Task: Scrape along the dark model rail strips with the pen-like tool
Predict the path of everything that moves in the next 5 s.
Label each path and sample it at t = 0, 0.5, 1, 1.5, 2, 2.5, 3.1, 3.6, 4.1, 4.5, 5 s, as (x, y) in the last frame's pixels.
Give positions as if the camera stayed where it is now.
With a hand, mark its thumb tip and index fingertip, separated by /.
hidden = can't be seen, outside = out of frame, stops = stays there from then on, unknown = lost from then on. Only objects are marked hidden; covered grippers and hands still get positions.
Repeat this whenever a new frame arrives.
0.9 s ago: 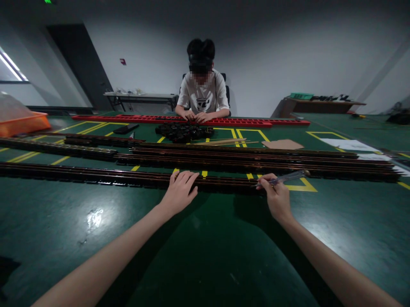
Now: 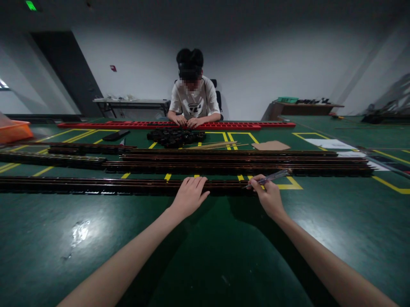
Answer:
clear-handled pen-like screwdriver: (269, 178) (279, 177) (281, 178) (282, 178) (284, 177) (286, 177) (288, 176) (256, 204) (233, 196) (222, 191) (222, 195)
long dark rail strip: (110, 186) (112, 186) (112, 186) (112, 186) (112, 186) (112, 186) (111, 187) (105, 186) (102, 186) (99, 187) (97, 195)
left hand: (209, 191)/(206, 180) (207, 190)/(207, 180) (206, 190)/(207, 179) (206, 190)/(207, 180) (206, 190)/(207, 180) (206, 190)/(207, 180) (206, 190)/(207, 179) (205, 189)/(198, 178) (205, 188)/(197, 180) (204, 190)/(199, 181) (202, 194)/(199, 184)
right hand: (251, 179)/(250, 185) (262, 178)/(259, 183) (263, 178)/(261, 185) (264, 178)/(262, 185) (265, 178)/(264, 184) (267, 177)/(266, 184) (268, 176)/(267, 183) (243, 187)/(239, 186) (224, 186)/(220, 183) (216, 189)/(218, 187) (220, 193)/(220, 190)

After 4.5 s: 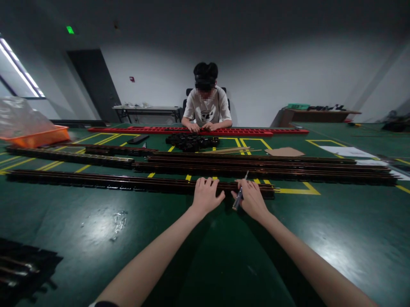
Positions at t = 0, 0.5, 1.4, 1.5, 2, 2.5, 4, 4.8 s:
clear-handled pen-like screwdriver: (240, 193) (240, 196) (250, 206) (249, 207) (245, 205) (245, 202) (249, 200) (251, 198)
long dark rail strip: (136, 183) (135, 189) (147, 197) (146, 198) (147, 196) (148, 195) (161, 192) (167, 192)
left hand: (223, 190)/(218, 183) (222, 194)/(218, 185) (204, 199)/(198, 189) (204, 200)/(198, 189) (204, 199)/(197, 188) (204, 198)/(199, 187) (202, 198)/(202, 186) (201, 197)/(201, 183)
right hand: (234, 191)/(236, 189) (238, 194)/(239, 192) (252, 210)/(246, 204) (250, 212)/(245, 204) (235, 202)/(244, 201) (243, 204)/(243, 198) (245, 199)/(248, 196) (256, 200)/(253, 194)

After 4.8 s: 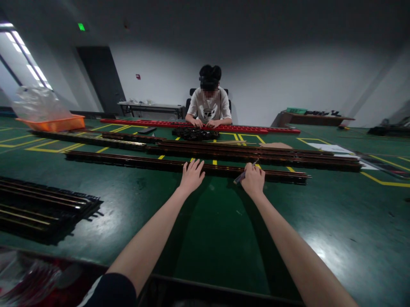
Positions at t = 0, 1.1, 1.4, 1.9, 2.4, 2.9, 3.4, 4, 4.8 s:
long dark rail strip: (177, 166) (182, 167) (182, 166) (192, 167) (193, 167) (196, 168) (202, 168) (204, 168) (214, 170)
right hand: (247, 175)/(245, 170) (236, 173)/(240, 172) (237, 173)/(241, 171) (248, 175)/(245, 170) (234, 171)/(239, 171) (241, 173)/(240, 170) (238, 174)/(238, 170) (234, 171)/(238, 170) (239, 173)/(238, 169)

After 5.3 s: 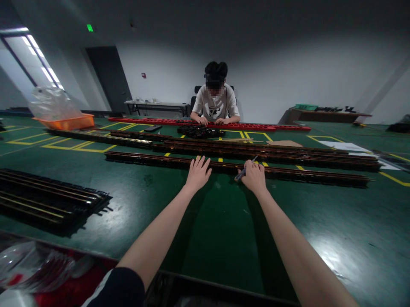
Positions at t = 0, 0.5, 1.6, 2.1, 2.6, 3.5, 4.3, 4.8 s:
long dark rail strip: (220, 168) (232, 169) (238, 170) (242, 171) (241, 171) (252, 172) (265, 174) (265, 174)
right hand: (240, 170)/(244, 168) (249, 171)/(247, 168) (245, 172)/(242, 167) (243, 172)/(241, 168) (239, 171)/(239, 168) (237, 170)/(242, 168) (248, 172)/(245, 167) (236, 170)/(243, 167)

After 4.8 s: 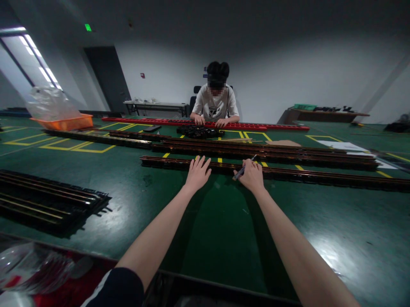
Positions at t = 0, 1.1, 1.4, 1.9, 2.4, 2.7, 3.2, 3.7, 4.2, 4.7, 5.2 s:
long dark rail strip: (264, 173) (275, 174) (275, 174) (276, 174) (276, 174) (276, 174) (276, 174) (279, 174) stops
right hand: (235, 170)/(242, 167) (243, 173)/(244, 166) (238, 172)/(243, 166) (233, 168)/(242, 167) (234, 166)/(243, 167) (234, 167)/(243, 167) (234, 170)/(240, 166) (237, 170)/(238, 166) (238, 170)/(239, 167) (239, 170)/(238, 167) (232, 171)/(236, 168)

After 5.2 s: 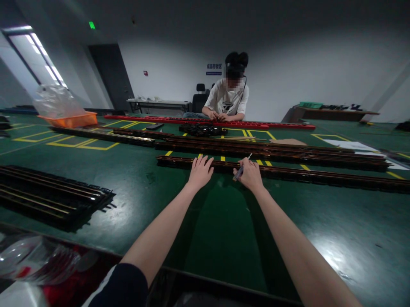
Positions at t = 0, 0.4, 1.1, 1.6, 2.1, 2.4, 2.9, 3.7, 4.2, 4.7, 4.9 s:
clear-handled pen-like screwdriver: (241, 170) (241, 170) (236, 167) (210, 161) (202, 139) (184, 139) (181, 146) (182, 146) (182, 145) (186, 146) (189, 146)
long dark rail strip: (284, 174) (282, 174) (272, 170) (252, 167) (240, 170) (234, 168) stops
left hand: (213, 167)/(213, 159) (210, 165)/(211, 159) (173, 154)/(170, 149) (157, 157)/(160, 155) (156, 156)/(158, 155) (157, 157)/(159, 156) (155, 157)/(159, 156) (156, 158)/(162, 157) (157, 157)/(162, 157) (160, 157)/(164, 157) (160, 156)/(164, 157)
right hand: (236, 169)/(240, 166) (233, 166)/(239, 167) (230, 164)/(234, 163) (201, 158)/(202, 159) (190, 134)/(188, 145) (173, 137)/(175, 145) (173, 144)/(171, 151) (175, 146)/(173, 150) (174, 144)/(172, 150) (179, 146)/(176, 150) (182, 146)/(179, 150)

